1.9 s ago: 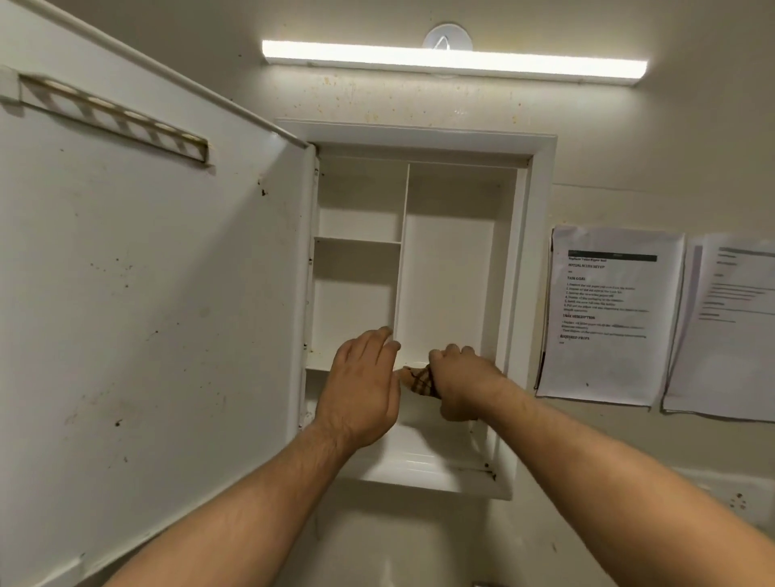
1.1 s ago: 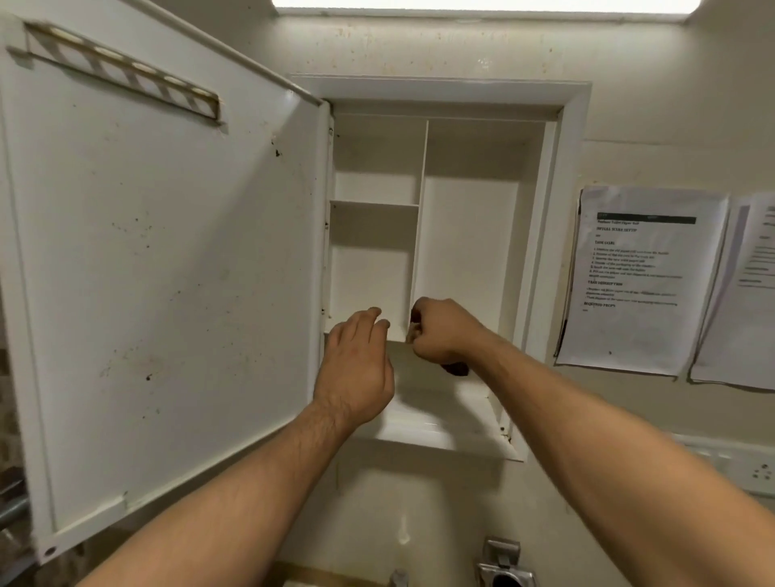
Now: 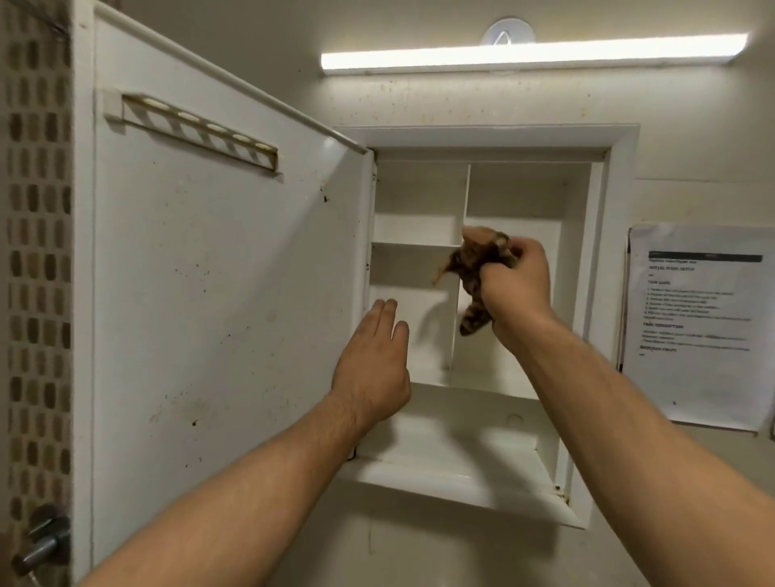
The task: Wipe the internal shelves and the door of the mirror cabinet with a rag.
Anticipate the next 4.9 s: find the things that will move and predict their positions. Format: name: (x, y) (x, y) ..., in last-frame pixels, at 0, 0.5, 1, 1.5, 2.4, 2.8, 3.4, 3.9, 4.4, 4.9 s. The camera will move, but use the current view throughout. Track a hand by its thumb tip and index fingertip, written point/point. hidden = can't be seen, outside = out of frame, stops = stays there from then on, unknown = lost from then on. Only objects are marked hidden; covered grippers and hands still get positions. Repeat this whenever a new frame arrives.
brown striped rag: (476, 266) (380, 194) (381, 217) (407, 226) (383, 182) (398, 196) (416, 211) (380, 232) (383, 226) (410, 280)
left hand: (396, 359)/(399, 319) (375, 292)/(382, 240) (374, 293)/(375, 246) (385, 283)/(381, 240) (384, 284)/(376, 244) (383, 283)/(378, 242) (378, 286)/(376, 247) (377, 289)/(375, 250) (381, 308)/(368, 299) (372, 313)/(365, 289)
right hand: (481, 277)/(480, 248) (392, 188)/(395, 180) (393, 205)/(391, 212) (395, 209)/(400, 212) (390, 176)/(375, 133) (417, 223)/(409, 193) (404, 225)/(429, 217) (379, 220)/(390, 229) (389, 245)/(387, 236) (401, 277)/(406, 266)

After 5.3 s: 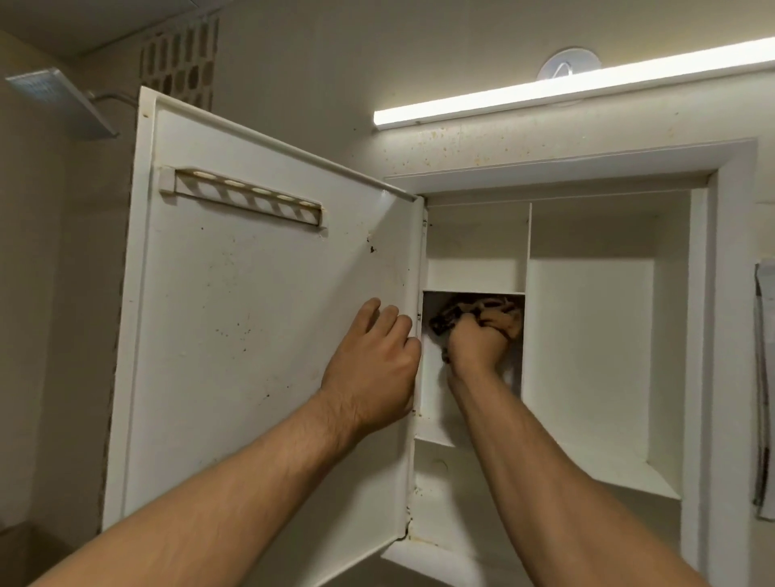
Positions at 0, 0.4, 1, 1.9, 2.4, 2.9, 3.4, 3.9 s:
brown striped rag: (482, 317) (447, 422) hidden hidden (452, 320) (463, 336) (473, 394) (484, 462)
left hand: (400, 367)/(397, 354) (422, 381)/(410, 361) (434, 418)/(430, 395) (435, 439)/(429, 415) (408, 434)/(410, 416) (414, 444)/(416, 423) (425, 442)/(428, 388) (412, 442)/(422, 395)
right hand: (461, 321)/(469, 313) (439, 395)/(438, 406) (441, 426)/(442, 433) (428, 446)/(423, 404) (426, 360)/(432, 323) (453, 396)/(444, 350) (481, 424)/(481, 415) (483, 462)/(481, 422)

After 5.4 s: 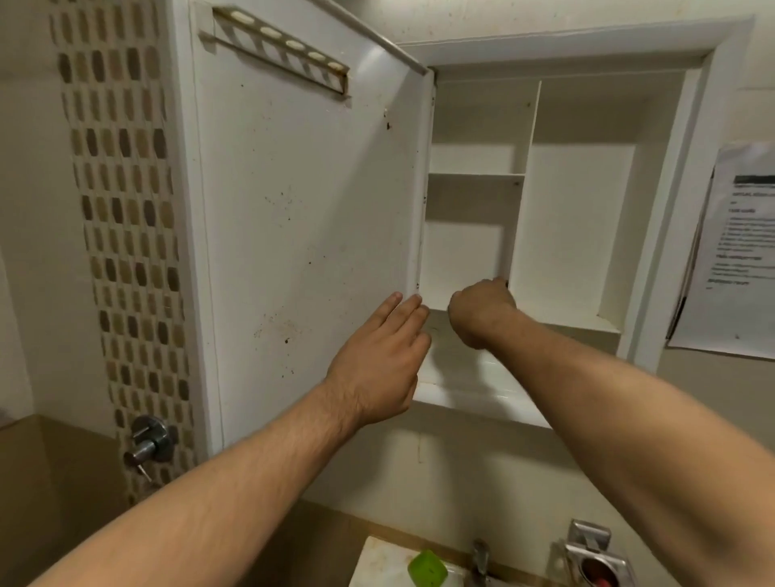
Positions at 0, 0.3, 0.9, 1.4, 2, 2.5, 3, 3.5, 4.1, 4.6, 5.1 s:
brown striped rag: hidden (460, 362) (417, 348) (424, 342) (430, 388) (424, 406) (600, 457) (546, 374) (452, 370) (463, 448) (586, 469)
left hand: (405, 366)/(409, 338) (423, 406)/(431, 394) (404, 430)/(410, 428) (432, 410)/(427, 409) (435, 434)/(428, 436) (422, 434)/(417, 436) (483, 434)/(478, 433) (515, 425)/(509, 424) (459, 394)/(447, 365) (480, 397)/(464, 370) (558, 423)/(546, 395)
right hand: (478, 319)/(471, 315) (484, 367)/(462, 340) (431, 349)/(422, 354) (420, 358)/(424, 364) (448, 397)/(425, 382) (424, 410)/(405, 394) (596, 453)/(609, 440) (565, 385)/(561, 364) (466, 373)/(453, 361) (462, 443)/(443, 406) (599, 448)/(599, 418)

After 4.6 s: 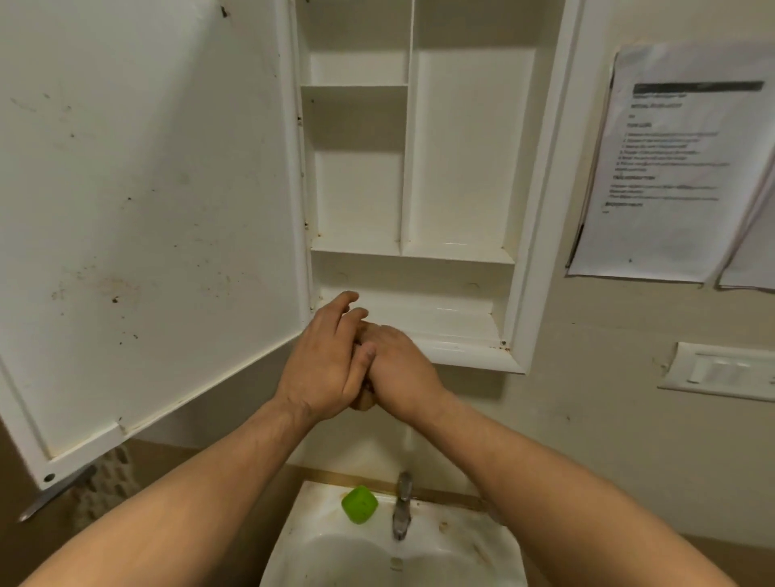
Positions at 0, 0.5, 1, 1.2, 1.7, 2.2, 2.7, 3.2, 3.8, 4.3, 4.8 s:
brown striped rag: (364, 393) (481, 401) (456, 385) (499, 396) (491, 381) (405, 376) (314, 368) (320, 349) (241, 10) (214, 16) outside
white cabinet door: (145, 169) (145, 169) (145, 169) (145, 169) (145, 169) (145, 169) (145, 169) (145, 169) (145, 169) (169, 165) (146, 108)
left hand: (371, 342)/(361, 315) (452, 360)/(445, 334) (447, 367)/(440, 332) (435, 368)/(429, 334) (432, 370)/(426, 340) (341, 384)/(345, 344) (284, 414)/(301, 384) (276, 407)/(285, 384) (130, 34)/outside outside outside
right hand: (364, 389)/(345, 354) (493, 380)/(497, 351) (465, 394)/(470, 361) (504, 389)/(505, 358) (501, 391)/(497, 360) (412, 377)/(424, 342) (327, 367)/(318, 367) (334, 342)/(308, 323) (276, 3)/outside (229, 22)/outside (134, 11)/outside

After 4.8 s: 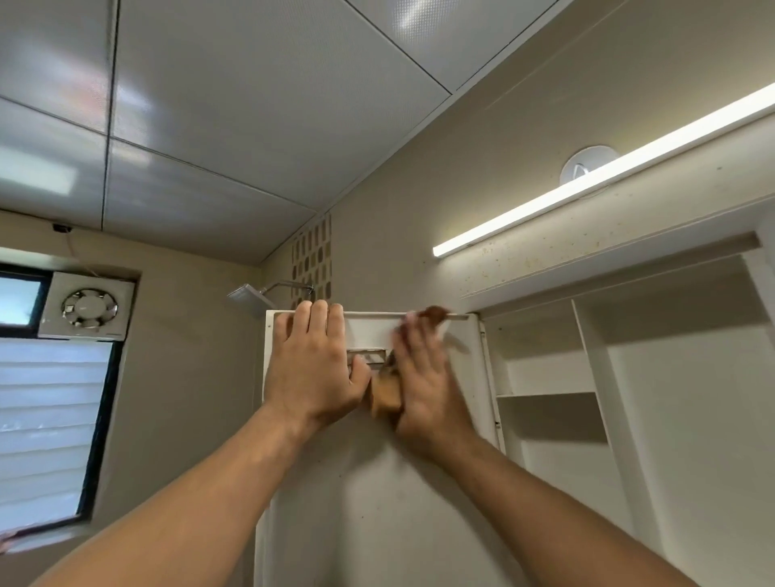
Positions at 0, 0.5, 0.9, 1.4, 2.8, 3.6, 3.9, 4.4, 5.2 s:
brown striped rag: (397, 373) (452, 321) (416, 329) (310, 351) (489, 459) outside outside outside (311, 557)
white cabinet door: (378, 460) (377, 452) (367, 473) (375, 481) (382, 497) (383, 474) (382, 464) (381, 476) (375, 483)
left hand: (354, 359)/(328, 321) (349, 353)/(332, 311) (313, 386)/(292, 319) (279, 404)/(290, 378) (327, 492)/(315, 424) outside/(342, 518) outside/(347, 544) (304, 577)/(295, 499) (276, 518)/(257, 456)
right hand: (387, 385)/(403, 326) (436, 330)/(464, 300) (411, 340)/(433, 296) (301, 365)/(297, 317) (446, 508)/(474, 457) outside outside outside/(338, 571) outside/(282, 549)

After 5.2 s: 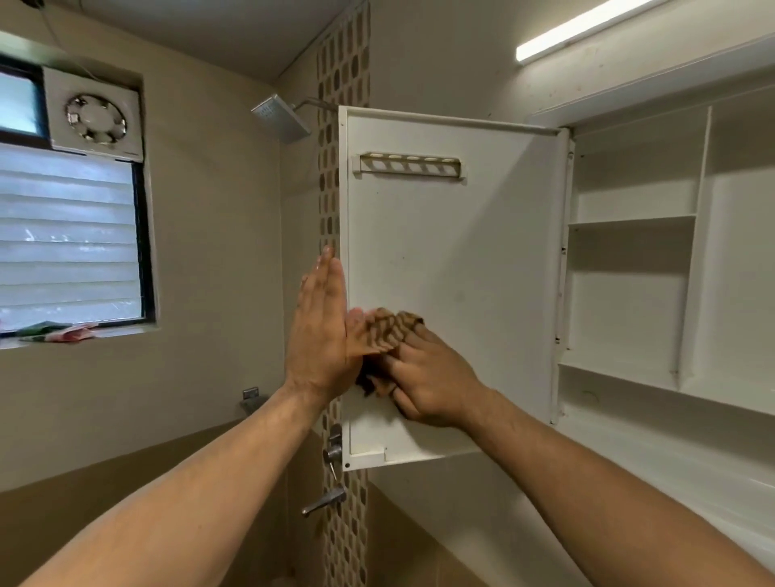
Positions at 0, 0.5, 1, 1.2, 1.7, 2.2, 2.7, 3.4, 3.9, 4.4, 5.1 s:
brown striped rag: (383, 340) (403, 347) (404, 358) (410, 427) (369, 271) (483, 418) (504, 288) (383, 367) (513, 434) (442, 468) (351, 367)
left hand: (356, 306)/(334, 255) (330, 308)/(319, 265) (332, 292)/(348, 287) (342, 307)/(344, 304) (337, 348)/(369, 350) (332, 356)/(368, 360) (332, 360)/(372, 363) (316, 359)/(368, 360) (337, 388)/(361, 393) (340, 389)/(343, 392) (302, 381)/(351, 394)
right hand: (379, 376)/(358, 332) (385, 375)/(360, 331) (354, 379)/(358, 319) (393, 439)/(380, 397) (329, 282)/(349, 229) (471, 399)/(513, 395) (485, 264)/(526, 258) (351, 377)/(368, 318) (479, 447)/(492, 394) (438, 480)/(468, 431) (342, 404)/(337, 362)

